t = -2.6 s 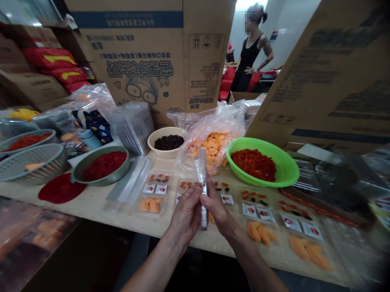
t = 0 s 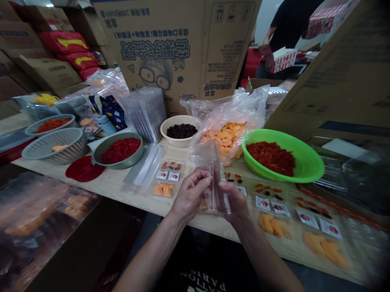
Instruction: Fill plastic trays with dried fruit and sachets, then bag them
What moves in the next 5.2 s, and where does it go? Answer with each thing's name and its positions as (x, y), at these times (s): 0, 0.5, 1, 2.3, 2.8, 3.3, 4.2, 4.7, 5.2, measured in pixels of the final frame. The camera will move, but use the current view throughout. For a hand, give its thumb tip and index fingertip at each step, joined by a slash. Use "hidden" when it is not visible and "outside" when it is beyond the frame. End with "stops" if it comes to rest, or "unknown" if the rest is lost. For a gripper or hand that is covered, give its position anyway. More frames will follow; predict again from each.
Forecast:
stack of clear plastic lids: (212, 180) (252, 165) hidden (295, 153) (292, 164) stops
clear plastic tray lid: hidden (186, 175) (200, 187) (204, 189) (201, 187) (198, 185) (193, 182) stops
clear plastic tray lid: hidden hidden (232, 182) (232, 182) (225, 186) (228, 187) (235, 188) (231, 189) (221, 189)
left hand: (213, 177)/(212, 180) (181, 173)/(178, 173) (189, 184)/(184, 187) (216, 204)/(197, 185) (218, 201)/(195, 184) (210, 195)/(195, 179) (232, 182)/(228, 178) (229, 181)/(224, 180) (220, 180)/(219, 180)
right hand: (219, 181)/(204, 174) (273, 163)/(247, 151) unknown

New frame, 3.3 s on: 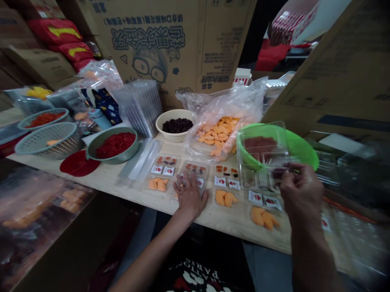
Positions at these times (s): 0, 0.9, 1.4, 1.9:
clear plastic tray lid: (221, 181) (225, 182) (221, 183) (211, 183)
left hand: (204, 190)/(190, 174) (223, 176)/(220, 173) (220, 175)/(216, 175) (211, 175)/(210, 175)

